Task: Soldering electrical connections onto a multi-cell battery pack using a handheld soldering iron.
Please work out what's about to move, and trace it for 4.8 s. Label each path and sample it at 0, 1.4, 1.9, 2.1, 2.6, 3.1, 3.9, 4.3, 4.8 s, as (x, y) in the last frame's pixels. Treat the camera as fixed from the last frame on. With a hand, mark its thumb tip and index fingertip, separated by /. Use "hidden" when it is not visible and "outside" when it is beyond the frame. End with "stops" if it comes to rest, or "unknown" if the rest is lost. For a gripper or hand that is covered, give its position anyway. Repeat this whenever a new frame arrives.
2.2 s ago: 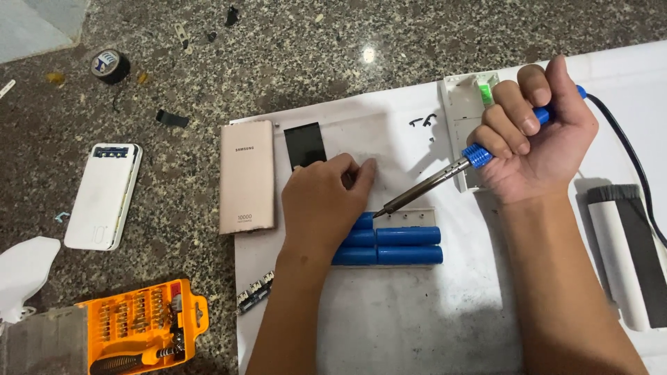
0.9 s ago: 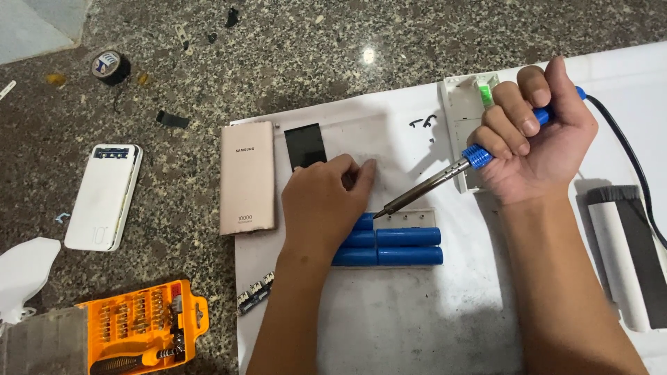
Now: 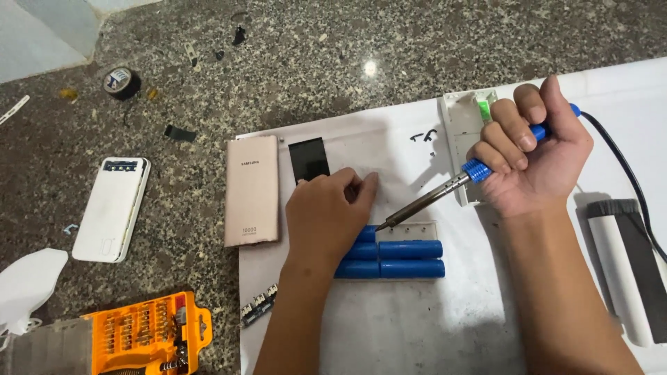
left hand: (375, 179)/(359, 203) (377, 178)/(360, 197) (375, 178)/(365, 172) (374, 178)/(366, 174) (374, 180)/(360, 166) stops

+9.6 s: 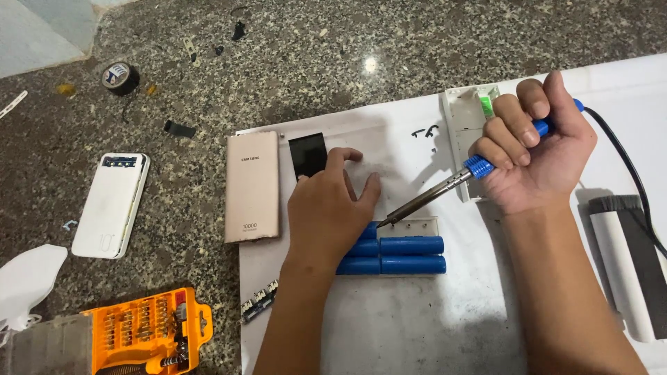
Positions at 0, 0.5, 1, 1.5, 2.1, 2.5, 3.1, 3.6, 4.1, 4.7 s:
left hand: (374, 178)/(358, 162) (366, 176)/(360, 163) (366, 175)/(361, 166) (365, 178)/(361, 172) (367, 180)/(369, 169) stops

